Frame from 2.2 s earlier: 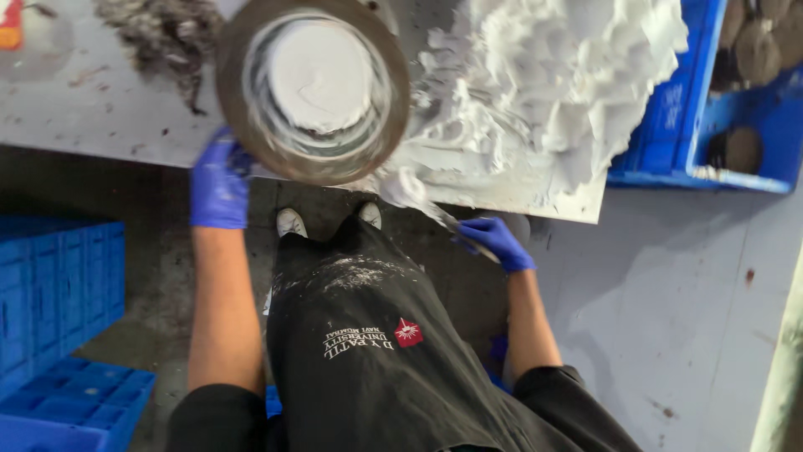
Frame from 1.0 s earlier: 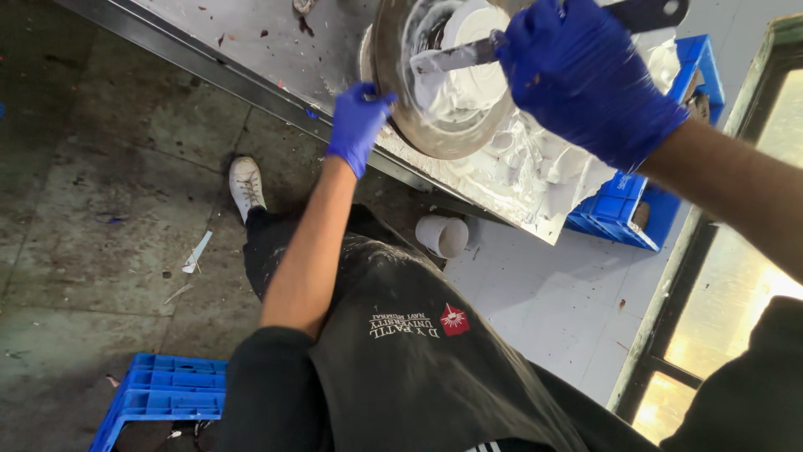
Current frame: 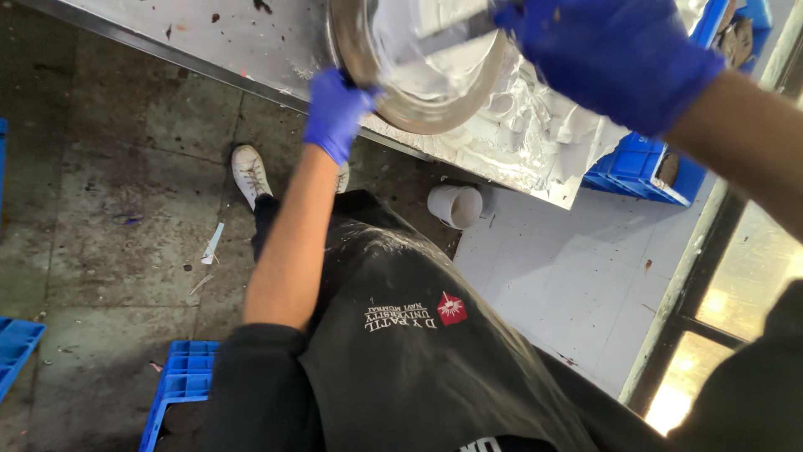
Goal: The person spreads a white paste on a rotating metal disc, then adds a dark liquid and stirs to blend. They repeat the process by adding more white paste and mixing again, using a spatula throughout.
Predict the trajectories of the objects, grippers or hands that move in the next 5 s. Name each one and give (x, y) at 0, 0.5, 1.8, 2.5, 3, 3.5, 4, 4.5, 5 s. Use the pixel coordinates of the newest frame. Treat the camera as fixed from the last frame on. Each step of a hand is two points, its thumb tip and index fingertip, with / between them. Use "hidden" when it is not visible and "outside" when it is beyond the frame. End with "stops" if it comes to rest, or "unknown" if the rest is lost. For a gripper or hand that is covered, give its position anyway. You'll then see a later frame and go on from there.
long metal spatula: (483, 24) hidden (527, 25) (490, 28) (467, 30) (476, 133) (480, 181) (472, 180) (538, 38)
round metal turntable: (419, 45) (405, 35) (423, 33) (423, 44) (421, 50) (394, 52) (366, 27) (381, 38) (425, 38)
round white frosted cake: (439, 35) (425, 37) (447, 13) (447, 32) (441, 40) (405, 53) (377, 23) (392, 33) (449, 16)
left hand: (387, 94)/(382, 81) (464, 182)/(469, 184) outside (382, 81)/(374, 68) (386, 91)/(380, 79) (440, 166)/(441, 165) (415, 113)/(419, 113) (315, 66)/(308, 58) (352, 9)/(354, 10)
right hand: (525, 16)/(523, 12) (562, 52)/(565, 50) (578, 45)/(575, 42) unknown

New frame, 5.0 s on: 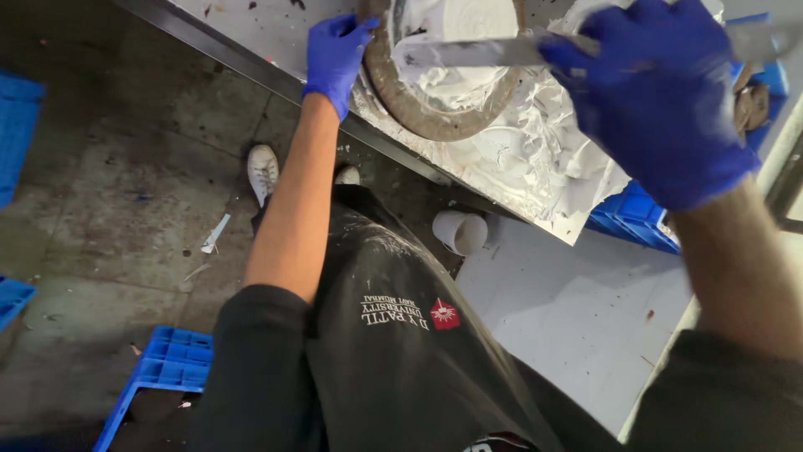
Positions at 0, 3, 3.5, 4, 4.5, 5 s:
long metal spatula: (546, 50) (595, 125) (480, 194) (460, 178) (444, 163) (490, 171)
round metal turntable: (444, 53) (422, 71) (413, 44) (432, 37) stops
round white frosted cake: (469, 35) (432, 68) (420, 32) (452, 29) stops
left hand: (377, 15)/(380, 18) outside outside (541, 318)/(534, 320) (569, 274)/(570, 271) (382, 137)/(385, 151)
right hand: (563, 78)/(574, 63) (619, 134)/(624, 132) (470, 226)/(482, 210) (458, 220)/(464, 206) (451, 200)/(457, 189) (472, 203)/(487, 187)

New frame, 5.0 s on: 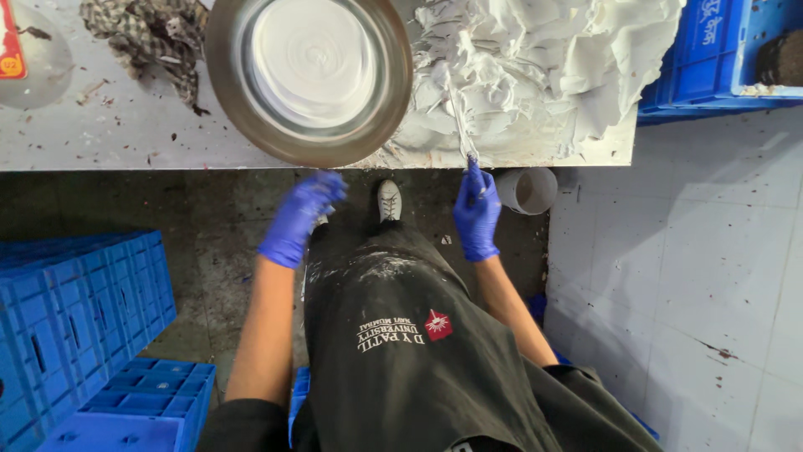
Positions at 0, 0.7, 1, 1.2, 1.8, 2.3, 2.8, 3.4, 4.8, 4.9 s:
long metal spatula: (465, 141) (494, 156) (422, 116) (379, 122) (364, 136) (361, 135) (358, 136) (367, 140) (371, 126) (366, 126)
left hand: (328, 173)/(345, 179) (243, 70)/(258, 71) (448, 220)/(450, 228) (408, 191)/(416, 207) (398, 197)/(409, 194) (390, 199)/(402, 194) (381, 197)/(393, 191) (360, 202)/(370, 197) (409, 202)/(416, 201) (406, 203)/(413, 205)
right hand: (463, 180)/(470, 157) (491, 186)/(493, 161) (438, 161)/(429, 144) (406, 176)/(397, 153) (381, 191)/(378, 158) (373, 193)/(372, 157) (367, 192)/(368, 154) (392, 174)/(389, 150) (396, 176)/(392, 140) (392, 179)/(388, 142)

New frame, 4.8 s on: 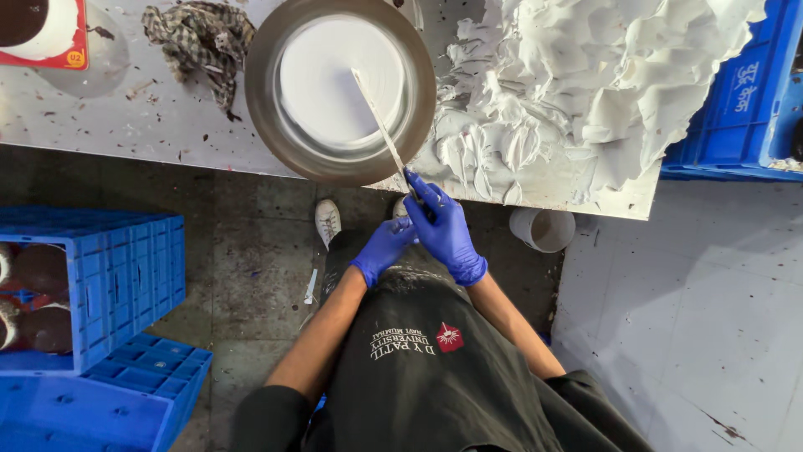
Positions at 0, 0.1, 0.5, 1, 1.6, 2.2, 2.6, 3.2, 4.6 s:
long metal spatula: (393, 151) (388, 150) (382, 153) (487, 187) (486, 196) (518, 232) (500, 244) (507, 144) (209, 123)
left hand: (420, 227)/(428, 227) (417, 227)/(425, 230) (407, 223)/(416, 223) (342, 199)/(355, 197) (284, 174)/(294, 164) (270, 172)/(302, 172) (236, 137)/(245, 133) (202, 38)/(192, 36) (226, 104)/(250, 112)
right hand: (409, 203)/(410, 168) (404, 205)/(405, 170) (395, 208)/(394, 171) (484, 216)/(484, 201) (478, 224)/(489, 200) (507, 251)/(505, 249) (495, 247)/(488, 257) (462, 196)/(458, 192) (309, 47)/outside

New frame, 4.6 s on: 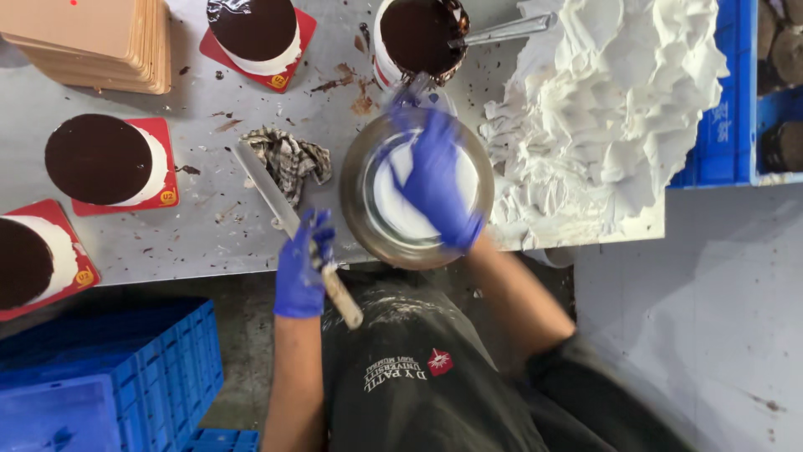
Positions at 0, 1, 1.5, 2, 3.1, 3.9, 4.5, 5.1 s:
long metal spatula: (296, 232) (323, 244) (325, 236) (323, 230) (336, 260) (462, 238) (454, 243) (450, 246)
metal ladle: (492, 34) (501, 4) (524, 147) (511, 174) hidden hidden hidden hidden
left hand: (311, 215)/(327, 214) (346, 235)/(348, 233) (351, 230)/(351, 226) (359, 223)/(352, 218) (346, 267)/(347, 256) (409, 279)/(410, 273) (429, 289)/(436, 288) (400, 268)/(405, 271)
right hand: (388, 159)/(427, 101) (552, 21)/(569, 2) (591, 152)/(601, 134) (585, 195)/(593, 198) unknown

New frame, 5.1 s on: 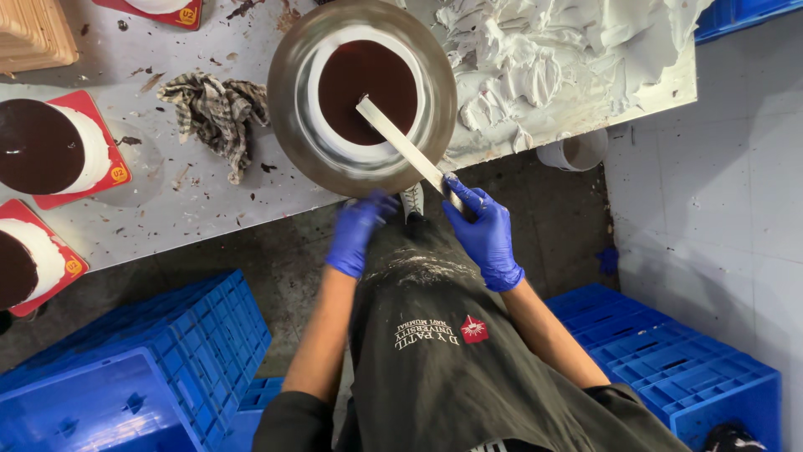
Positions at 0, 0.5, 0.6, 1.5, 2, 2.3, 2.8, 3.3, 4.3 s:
long metal spatula: (419, 161) (421, 160) (420, 159) (407, 163) outside (536, 31) (467, 161) (391, 179) (410, 199)
round metal turntable: (361, 99) (363, 101) (363, 99) (372, 88) (365, 89) (352, 93) (374, 81) stops
round white frosted cake: (366, 92) (368, 92) (368, 92) (377, 81) (367, 84) (350, 90) (373, 77) stops
left hand: (380, 198)/(388, 201) (381, 201)/(392, 207) (329, 173)/(337, 182) (421, 218)/(433, 213) (289, 89)/(287, 94) (287, 98)/(295, 100) (463, 181)/(445, 162) (414, 181)/(397, 164) (418, 231)/(406, 207)
right hand: (447, 204)/(451, 176) (449, 206)/(453, 178) (449, 205)/(452, 177) (443, 181)/(442, 157) (470, 4)/outside (548, 90)/(547, 46) (470, 164)/(468, 124) (404, 191)/(395, 151) (430, 219)/(415, 184)

